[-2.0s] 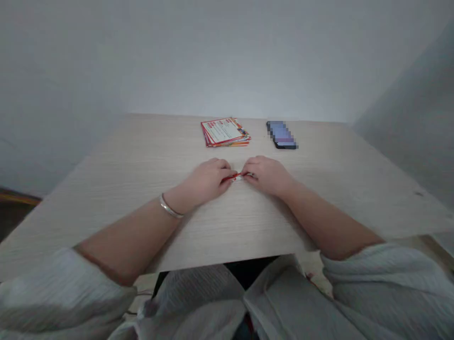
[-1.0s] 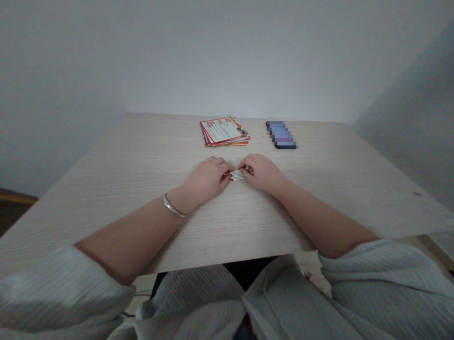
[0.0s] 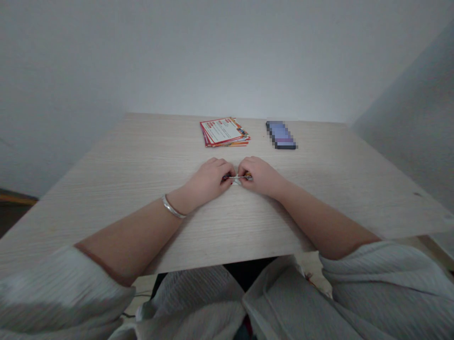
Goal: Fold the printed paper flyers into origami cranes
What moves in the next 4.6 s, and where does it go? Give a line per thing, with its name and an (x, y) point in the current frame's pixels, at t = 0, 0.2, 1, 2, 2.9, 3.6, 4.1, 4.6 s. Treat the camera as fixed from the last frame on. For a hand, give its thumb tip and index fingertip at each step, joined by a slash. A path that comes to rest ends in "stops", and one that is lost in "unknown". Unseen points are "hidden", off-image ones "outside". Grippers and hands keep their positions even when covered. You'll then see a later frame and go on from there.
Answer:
left hand: (230, 180)/(232, 179) (231, 180)/(233, 181) (231, 179)/(229, 181) (227, 176)/(225, 181) (223, 175)/(220, 179) (221, 172)/(222, 175) (228, 173)/(225, 174) (231, 178)/(233, 176)
right hand: (242, 179)/(241, 180) (241, 179)/(241, 180) (238, 179)/(237, 178) (245, 178)/(244, 179) (251, 175)/(248, 174) (250, 171)/(244, 169) (243, 174)/(239, 172) (245, 173)/(240, 174)

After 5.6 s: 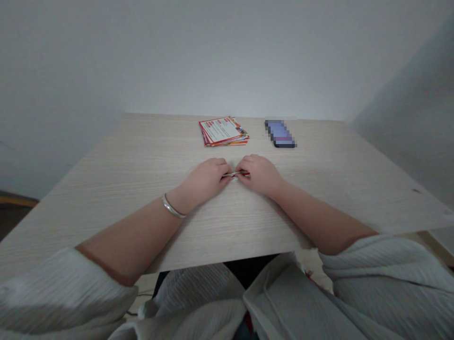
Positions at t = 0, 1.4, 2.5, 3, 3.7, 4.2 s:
right hand: (237, 174)/(237, 174) (237, 178)/(239, 179) (239, 173)/(235, 173) (243, 170)/(241, 171) (238, 171)/(235, 164) (237, 173)/(234, 160)

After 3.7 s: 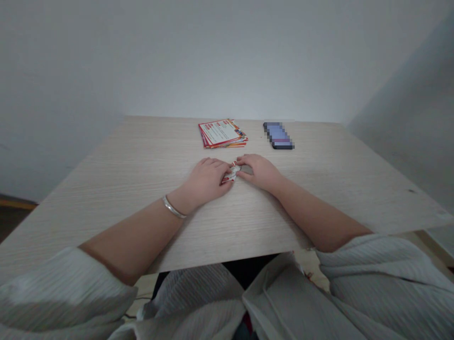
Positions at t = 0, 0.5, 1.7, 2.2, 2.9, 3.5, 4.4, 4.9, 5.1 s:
folded red and white paper flyer: (232, 173) (231, 178) (234, 178) (234, 181) stops
right hand: (236, 173)/(234, 165) (235, 174)/(233, 162) (240, 176)/(240, 178) (239, 178)/(237, 178) (234, 179)/(237, 177) (233, 175)/(237, 177) (234, 172)/(234, 171) stops

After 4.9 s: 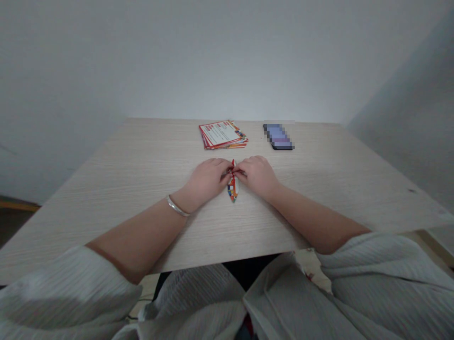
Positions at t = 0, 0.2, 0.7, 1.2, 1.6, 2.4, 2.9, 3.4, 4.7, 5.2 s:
folded red and white paper flyer: (233, 181) (233, 182) (232, 183) (234, 183) (233, 184) (233, 183) (236, 180) (236, 172) (234, 181) (236, 180)
left hand: (230, 175)/(231, 170) (230, 175)/(232, 172) (232, 176)/(231, 177) (231, 176)/(232, 176) (232, 175)/(235, 172) (228, 176)/(233, 166) (228, 177)/(229, 168) (230, 176)/(229, 174) (225, 176)/(231, 180) (230, 181)/(229, 181)
right hand: (234, 172)/(234, 174) (236, 172)/(236, 174) (236, 173)/(239, 175) (235, 175)/(236, 175) (235, 175)/(236, 172) (233, 177)/(236, 177) (235, 175)/(236, 168) (239, 175)/(239, 172) (240, 178)/(234, 178) (242, 180)/(238, 179)

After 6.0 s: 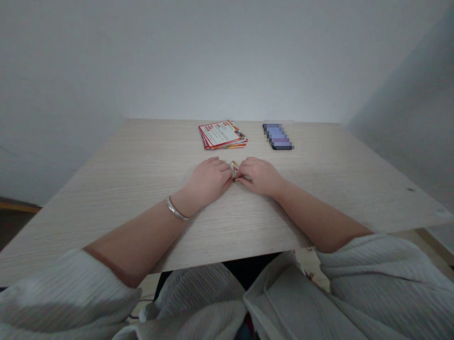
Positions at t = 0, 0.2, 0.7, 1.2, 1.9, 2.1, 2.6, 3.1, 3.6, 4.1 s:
left hand: (232, 179)/(230, 179) (231, 176)/(233, 175) (229, 173)/(227, 176) (229, 174)/(228, 166) (233, 176)/(232, 171) (232, 174)/(233, 170) (234, 176)/(234, 170) (230, 175)/(231, 171) (225, 172)/(228, 172) (223, 176)/(225, 172)
right hand: (236, 178)/(237, 180) (234, 177)/(235, 177) (234, 173)/(235, 172) (235, 173)/(235, 165) (236, 172)/(238, 174) (236, 172)/(238, 174) (234, 173)/(234, 173) (233, 174)/(234, 174) (233, 180)/(234, 181) (235, 180)/(233, 181)

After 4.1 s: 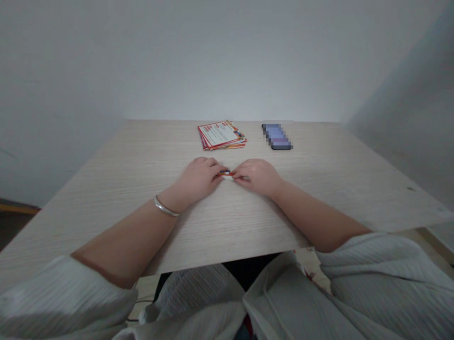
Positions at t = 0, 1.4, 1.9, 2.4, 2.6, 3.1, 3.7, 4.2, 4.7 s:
folded red and white paper flyer: (229, 174) (230, 173) (232, 172) (233, 167) (235, 167) (232, 164) (230, 166) (231, 165) (228, 169)
left hand: (222, 176)/(225, 172) (226, 179)/(228, 174) (231, 174)/(230, 159) (237, 177)/(236, 170) (235, 177)/(237, 167) (234, 175)/(233, 163) (228, 173)/(228, 166) (230, 171)/(226, 160) (232, 170)/(228, 177)
right hand: (235, 180)/(233, 181) (236, 176)/(232, 171) (235, 174)/(239, 166) (235, 173)/(242, 166) (234, 175)/(241, 166) (232, 176)/(235, 170) stops

